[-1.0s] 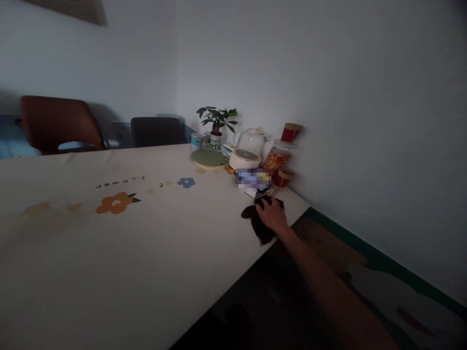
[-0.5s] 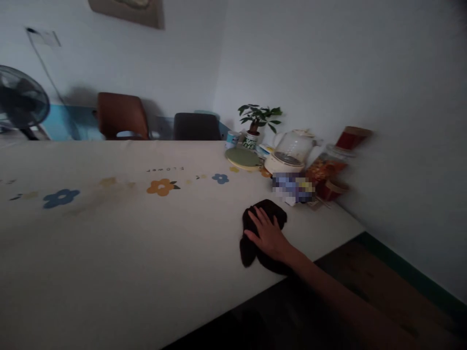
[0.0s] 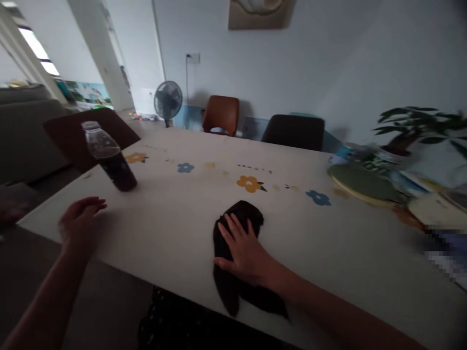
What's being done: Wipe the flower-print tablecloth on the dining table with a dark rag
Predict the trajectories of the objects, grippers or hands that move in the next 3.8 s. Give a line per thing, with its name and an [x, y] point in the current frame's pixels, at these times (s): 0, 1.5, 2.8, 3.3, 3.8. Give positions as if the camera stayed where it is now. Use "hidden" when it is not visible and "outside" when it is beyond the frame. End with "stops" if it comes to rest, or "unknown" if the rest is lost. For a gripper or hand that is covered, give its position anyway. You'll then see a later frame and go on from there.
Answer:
dark rag: [241, 255] hidden [148, 163] [176, 176] [261, 195]

